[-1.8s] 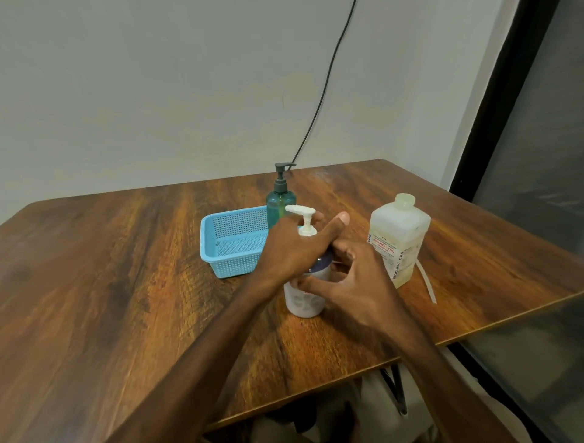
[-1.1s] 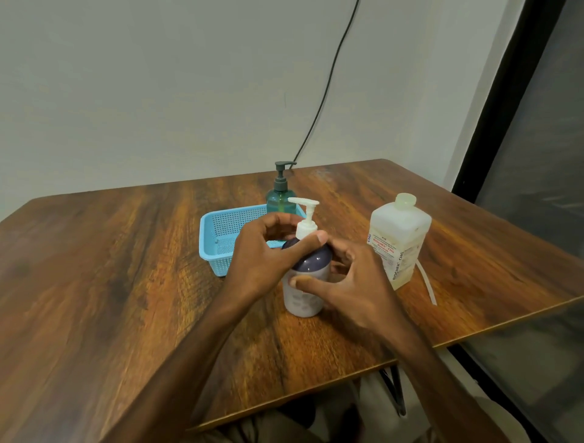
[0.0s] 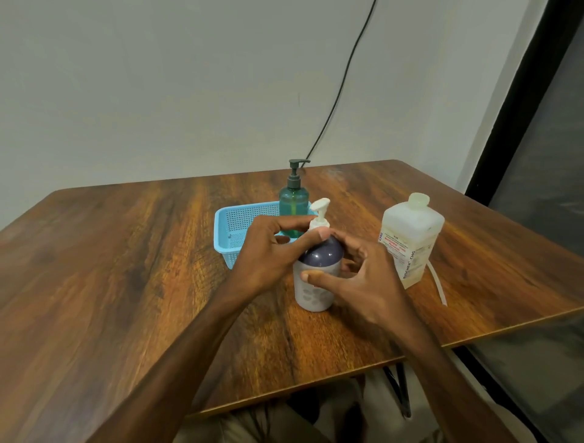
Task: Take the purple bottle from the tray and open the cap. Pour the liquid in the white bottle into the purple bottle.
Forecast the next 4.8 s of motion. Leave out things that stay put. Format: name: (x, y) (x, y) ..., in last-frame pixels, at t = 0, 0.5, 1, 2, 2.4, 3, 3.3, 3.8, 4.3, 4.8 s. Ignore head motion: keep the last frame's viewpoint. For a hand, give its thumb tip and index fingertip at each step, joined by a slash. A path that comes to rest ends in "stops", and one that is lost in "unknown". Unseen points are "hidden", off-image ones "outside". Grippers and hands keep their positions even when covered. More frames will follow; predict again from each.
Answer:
purple bottle with flower label: (318, 270) (317, 271) (316, 270) (317, 269) (321, 268) (339, 265) (340, 266) (341, 266) stops
white pump head with straight tube: (319, 225) (287, 123) (279, 139) (273, 277) stops
white rectangular bottle: (410, 240) (410, 240) (410, 240) (410, 240) (410, 240) (406, 244) (409, 245) (421, 245) (424, 243) (428, 239)
left hand: (325, 229)/(329, 218) (290, 130)/(299, 129) (293, 140)/(294, 143) (302, 290)/(283, 238) (339, 278)/(317, 224) (358, 276)/(332, 224) (360, 276)/(333, 228) (365, 280)/(339, 227) (365, 283)/(343, 226) (368, 284)/(345, 224)
right hand: (307, 272)/(324, 225) (307, 275)/(324, 227) (308, 275)/(326, 224) (307, 276)/(327, 224) (383, 272)/(391, 262) (394, 256)/(429, 232) (399, 264)/(428, 225) (416, 275)/(439, 215) (424, 275)/(439, 211) (432, 271)/(445, 207)

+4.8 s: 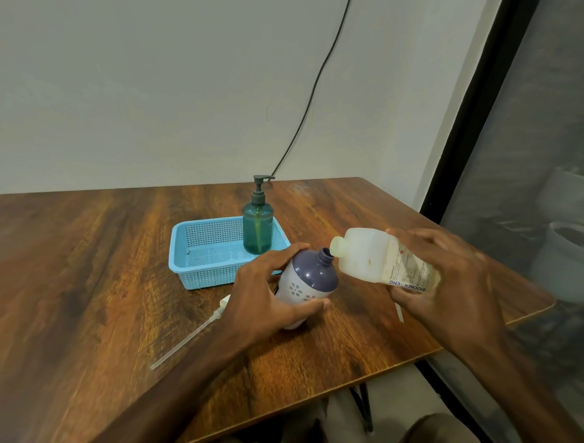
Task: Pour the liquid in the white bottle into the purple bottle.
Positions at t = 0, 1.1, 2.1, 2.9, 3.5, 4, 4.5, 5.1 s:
white rectangular bottle: (385, 259) (390, 253) (389, 248) (387, 246) stops
right hand: (388, 291)/(399, 229) (393, 289)/(395, 224) (395, 283)/(390, 219) (395, 281)/(387, 216) (394, 280)/(386, 217) (395, 281)/(387, 216) (395, 279)/(386, 215) (396, 274)/(384, 214)

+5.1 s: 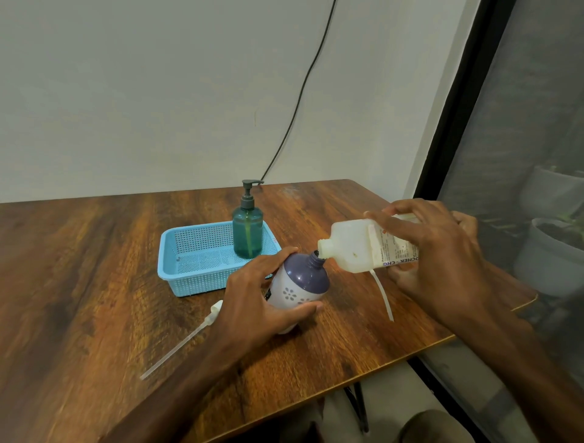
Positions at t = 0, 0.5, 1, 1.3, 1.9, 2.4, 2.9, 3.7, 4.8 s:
white rectangular bottle: (374, 243) (374, 242) (373, 241) (373, 240) (374, 239) (373, 238) (371, 236) (371, 231) (365, 224)
right hand: (384, 274)/(370, 216) (385, 276)/(372, 216) (385, 276)/(370, 218) (383, 277)/(368, 217) (387, 278)/(368, 218) (384, 276)/(366, 216) (385, 277)/(365, 217) (380, 279)/(361, 217) (371, 245)/(341, 196)

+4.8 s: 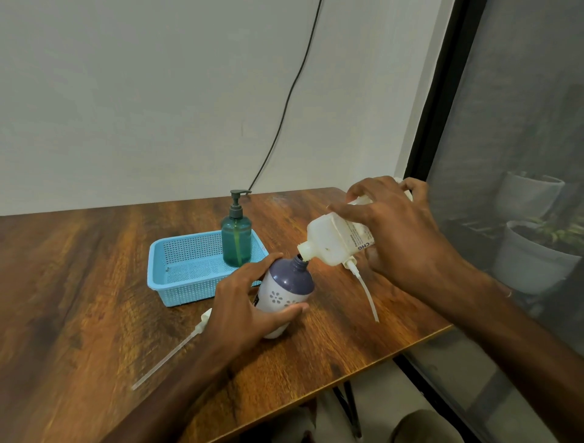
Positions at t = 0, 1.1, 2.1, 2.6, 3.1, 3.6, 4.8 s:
white rectangular bottle: (348, 230) (333, 220) (325, 219) (321, 216) (321, 215) (336, 223) (325, 270)
left hand: (305, 308)/(280, 254) (302, 305)/(274, 251) (303, 307)/(274, 252) (301, 306)/(274, 253) (301, 308)/(274, 252) (298, 308)/(273, 254) (294, 308)/(262, 261)
right hand: (354, 249)/(325, 204) (344, 234)/(306, 196) (334, 232)/(297, 195) (331, 231)/(295, 193) (331, 232)/(294, 195) (343, 240)/(305, 199) (314, 289)/(347, 250)

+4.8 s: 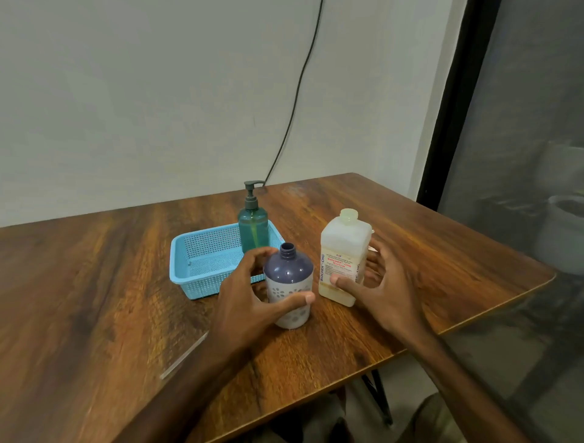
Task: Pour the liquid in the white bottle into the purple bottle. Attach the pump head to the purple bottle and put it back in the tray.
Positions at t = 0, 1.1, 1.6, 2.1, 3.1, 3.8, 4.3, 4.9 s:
white pump head with straight tube: (193, 346) (236, 310) (228, 249) (298, 201) (286, 163) (282, 243) (283, 243) (286, 247)
left hand: (313, 298)/(279, 252) (250, 309)/(243, 294) (248, 255)/(236, 235) (321, 215)/(296, 183) (299, 281)/(286, 242) (301, 279)/(288, 240) (305, 252)/(288, 227) (283, 255)/(296, 239)
right hand: (334, 278)/(367, 237) (314, 304)/(323, 288) (288, 262)/(296, 251) (303, 198)/(307, 188) (295, 157)/(294, 148) (279, 247)/(292, 237) (264, 284)/(286, 254) (268, 287)/(286, 244)

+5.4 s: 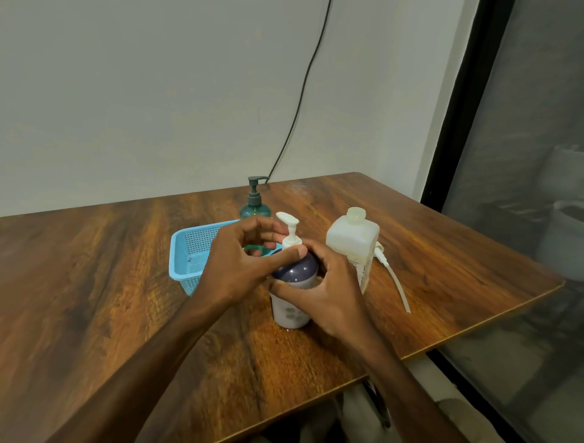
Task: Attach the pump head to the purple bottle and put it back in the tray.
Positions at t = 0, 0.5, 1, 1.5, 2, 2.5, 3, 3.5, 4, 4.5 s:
purple bottle with flower label: (293, 287) (289, 291) (291, 289) (289, 290) (280, 294) (280, 291) (279, 292) (264, 278) (202, 223) (203, 228)
white pump head with straight tube: (292, 243) (291, 246) (291, 244) (291, 244) (281, 245) (281, 243) (280, 246) (265, 231) (199, 173) (201, 191)
left hand: (300, 251)/(286, 230) (313, 254)/(300, 224) (302, 253)/(290, 225) (292, 252)/(296, 239) (295, 253)/(282, 236) (291, 251)/(282, 237) (283, 274)/(272, 241) (277, 280)/(259, 245) (218, 211)/(196, 191) (216, 221)/(196, 207)
right hand: (270, 281)/(291, 242) (271, 280)/(290, 246) (269, 284)/(291, 241) (268, 284)/(291, 235) (272, 291)/(298, 242) (272, 291)/(289, 246) (267, 304)/(289, 251) (260, 294)/(276, 241) (246, 267)/(260, 227) (250, 257)/(260, 234)

